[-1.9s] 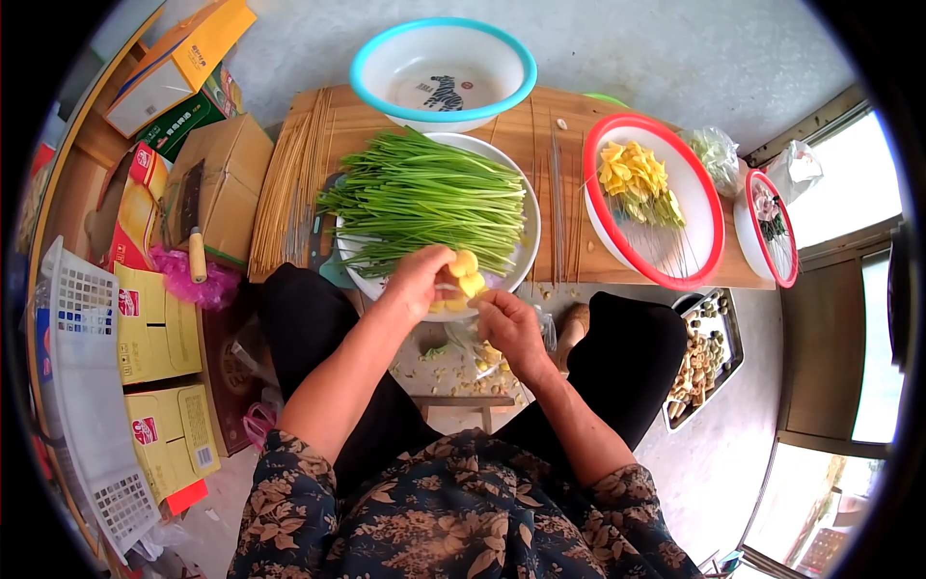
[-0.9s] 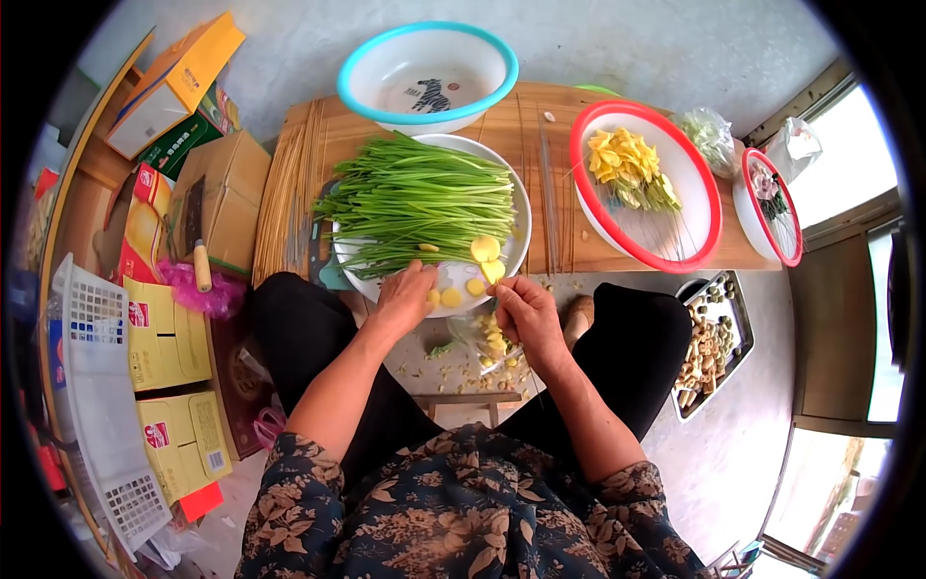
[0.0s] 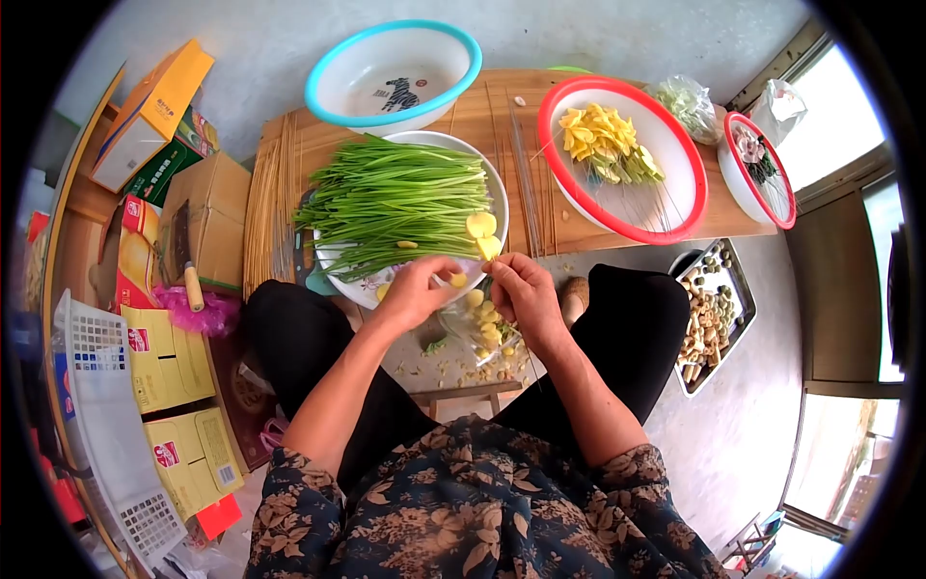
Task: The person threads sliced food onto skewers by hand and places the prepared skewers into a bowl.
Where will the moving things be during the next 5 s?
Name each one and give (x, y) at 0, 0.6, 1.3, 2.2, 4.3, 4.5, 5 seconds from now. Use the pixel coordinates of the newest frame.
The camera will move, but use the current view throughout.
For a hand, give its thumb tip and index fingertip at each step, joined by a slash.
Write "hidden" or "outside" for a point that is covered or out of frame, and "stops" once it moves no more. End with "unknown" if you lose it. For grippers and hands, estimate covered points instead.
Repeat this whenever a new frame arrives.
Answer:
metal skewer with potato slices: (489, 249) (485, 252) (481, 258) (445, 278) stops
yellow potato slice: (413, 295) (415, 296) (413, 295) (408, 231) stops
left hand: (453, 292)/(452, 278) (411, 302)/(412, 282) (406, 295)/(408, 279) (402, 234)/(400, 230) (406, 233)/(406, 229) stops
right hand: (498, 266)/(489, 274) (494, 268)/(485, 276) (489, 274)/(481, 283) (457, 298)/(453, 307) (456, 296)/(454, 304) (456, 295)/(454, 303) (460, 294)/(459, 295)

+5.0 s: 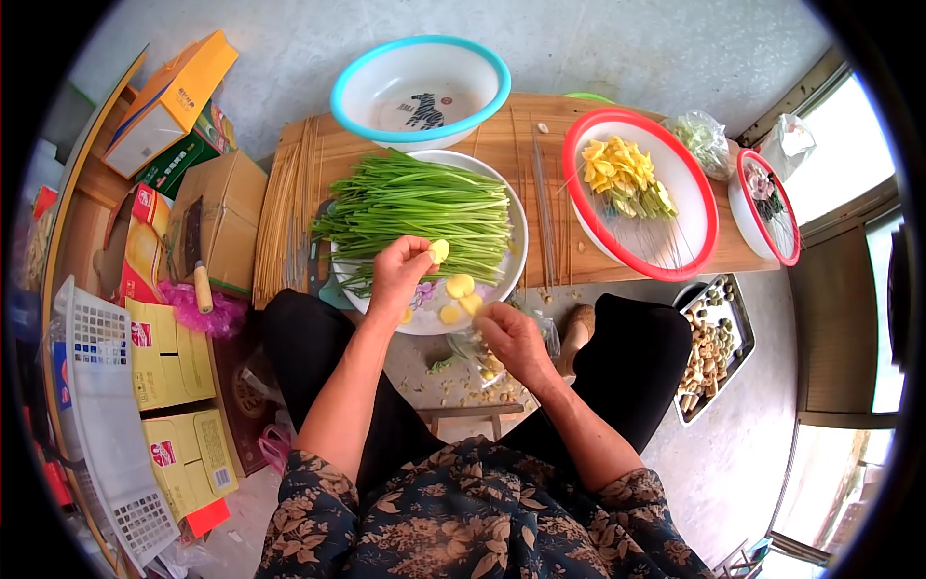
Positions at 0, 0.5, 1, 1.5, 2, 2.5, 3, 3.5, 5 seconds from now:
metal skewer with potato slices: (470, 303) (474, 303) (468, 304) (470, 306) (469, 304) (470, 306) (470, 305) (462, 296) (623, 170)
left hand: (431, 252)/(431, 249) (431, 253)/(435, 251) (419, 246)/(428, 251) (419, 253)/(422, 257) (424, 256)/(431, 261) (420, 258)/(432, 261) (424, 261)/(437, 263) (416, 252)/(429, 252) (444, 266)/(452, 265)
right hand: (481, 321)/(480, 322) (485, 322)/(483, 322) (483, 327)/(482, 323) (486, 328)/(485, 320) (487, 326)/(485, 320) (489, 328)/(487, 321) (490, 326)/(488, 318) (486, 326)/(479, 324) (618, 170)/(615, 175)

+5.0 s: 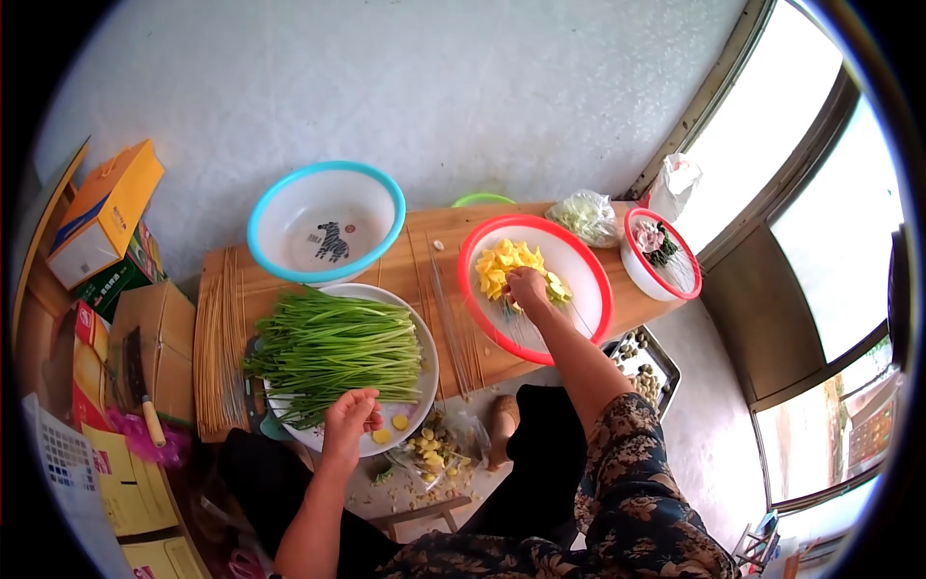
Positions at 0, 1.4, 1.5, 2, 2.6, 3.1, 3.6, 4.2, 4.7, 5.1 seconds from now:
thin metal skewer: hidden hidden hidden (469, 351) (458, 384) (420, 444) (441, 417) (438, 423) (431, 436) (417, 451)
small yellow potato slice: hidden (351, 399) (351, 399) (351, 399) (351, 399) (351, 399) (360, 401) (370, 404) (378, 423) (381, 412)
left hand: (369, 399)/(375, 396) (299, 389)/(303, 384) (304, 389)/(309, 383) (316, 391)/(322, 387) (355, 402)/(363, 399) (406, 438)/(413, 441) (359, 402)/(358, 398) (362, 408)/(362, 404) (371, 425)/(369, 416) (373, 412)/(373, 410)
right hand: (509, 277)/(507, 281) (469, 383)/(478, 380) (469, 381)/(477, 379) (471, 376)/(479, 377) (452, 414)/(453, 424) (428, 449)/(425, 445) (441, 426)/(430, 426) (438, 432)/(426, 431) (435, 438)/(425, 435) (424, 454)/(414, 454)

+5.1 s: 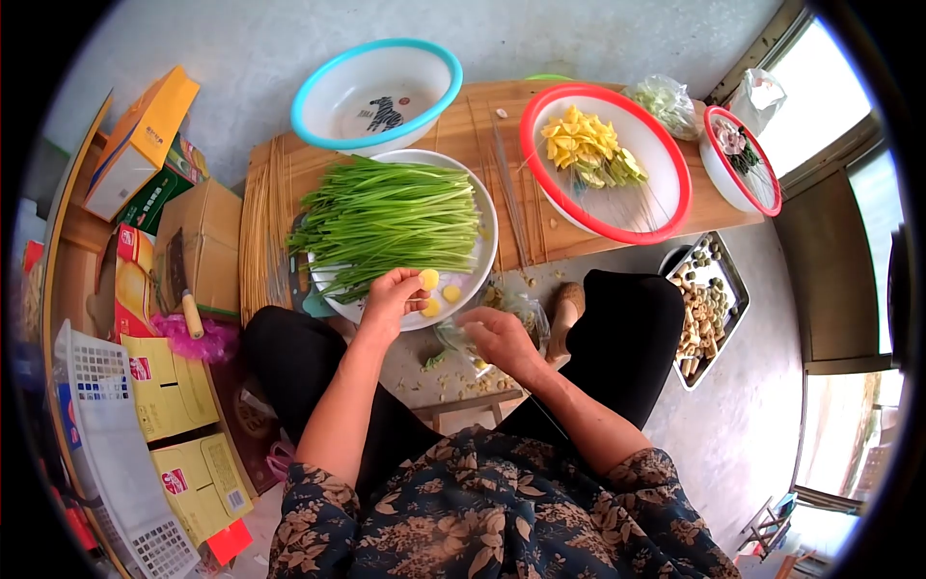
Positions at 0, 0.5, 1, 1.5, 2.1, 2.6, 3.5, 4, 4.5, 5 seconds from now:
thin metal skewer: (463, 324) (458, 321) (458, 320) (459, 318) (460, 311) (460, 314) (458, 309) (467, 313) (484, 308) (477, 315)
small yellow potato slice: (428, 279) (429, 279) (434, 282) (434, 285) (434, 281) (428, 282) (428, 281) (450, 295) (473, 287) (465, 299)
left hand: (419, 279)/(420, 278) (420, 277)/(424, 277) (425, 278)/(428, 278) (426, 282)/(429, 281) (423, 277)/(426, 276) (416, 276)/(423, 275) (417, 276)/(425, 275) (435, 284)/(440, 288) (424, 311)/(429, 296) (423, 308)/(421, 296)
right hand: (470, 328)/(460, 327) (466, 323)/(456, 322) (465, 325)/(456, 322) (460, 325)/(451, 307) (462, 322)/(443, 299) (461, 324)/(437, 302) (459, 318)/(442, 297) (458, 301)/(453, 304) (479, 294)/(472, 300) (471, 306)/(471, 314)

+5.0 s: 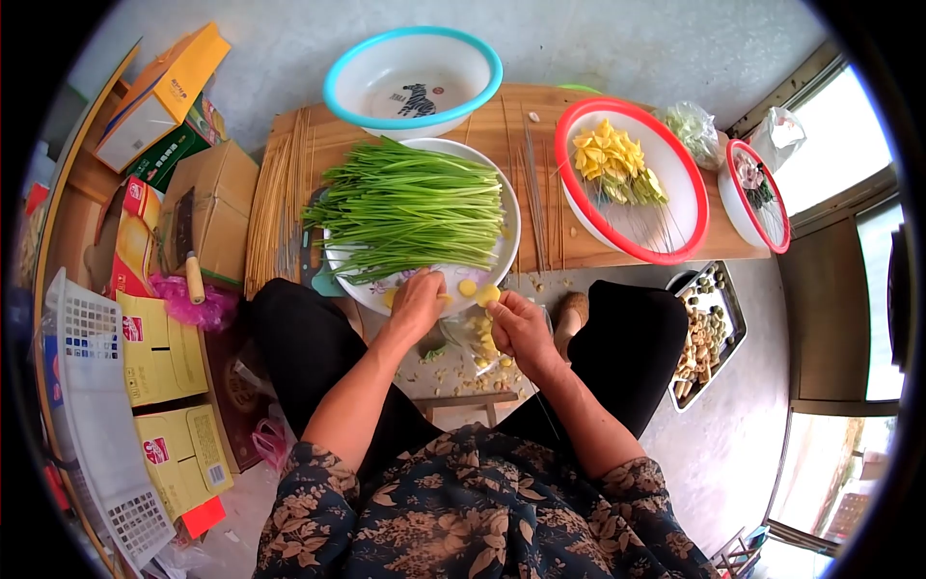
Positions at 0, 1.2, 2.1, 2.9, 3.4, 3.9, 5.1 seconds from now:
yellow potato slice: (443, 300) (450, 268) (458, 274) (449, 266) (449, 270) (459, 280) (473, 270)
left hand: (438, 299)/(438, 287) (445, 268)/(447, 266) (449, 271)/(454, 270) (437, 264)/(444, 270) (438, 267)/(445, 271) (449, 273)/(455, 279) (392, 281)/(386, 275)
right hand: (492, 302)/(491, 311) (480, 314)/(473, 314) (480, 309)/(473, 308) (481, 312)/(472, 305) (480, 313)/(471, 304) (479, 307)/(469, 302) (491, 303)/(482, 310)

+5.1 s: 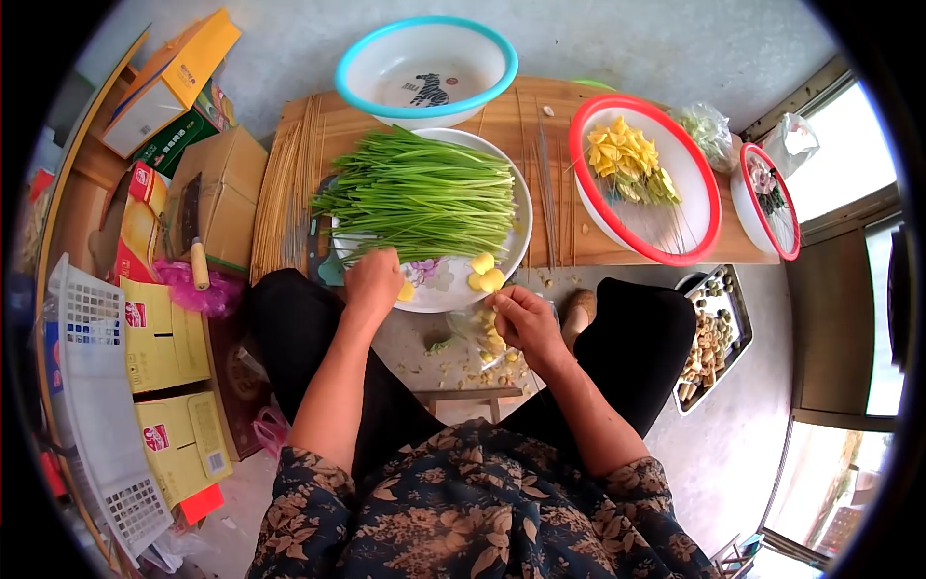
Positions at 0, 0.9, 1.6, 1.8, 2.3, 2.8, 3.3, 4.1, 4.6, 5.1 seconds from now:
thin metal skewer: (498, 295) (502, 296) (481, 307) (481, 307) (482, 306) (484, 301) (481, 305) (477, 304) (479, 303) hidden
small yellow potato slice: (492, 281) (493, 283) (473, 297) (474, 296) (475, 298) (478, 293) (475, 298) (473, 298) (474, 296) hidden
yellow potato slice: (483, 263) (485, 265) (465, 283) (465, 282) (468, 286) (468, 278) (465, 280) (463, 283) (463, 280) hidden
yellow potato slice: (405, 291) (422, 284) (440, 251) (442, 252) (450, 256) stops
left hand: (400, 272)/(394, 265) (417, 284)/(420, 273) (434, 252)/(437, 251) (437, 252)/(439, 250) (444, 257)/(447, 255) (448, 257)/(451, 259) (441, 255)/(447, 259) (439, 257)/(443, 260) (438, 254)/(443, 257) (436, 250)/(445, 254)
right hand: (500, 298)/(491, 305) (501, 299)/(493, 306) (487, 312)/(475, 298) (487, 313)/(475, 297) (486, 315)/(482, 296) (487, 309)/(478, 294) stops

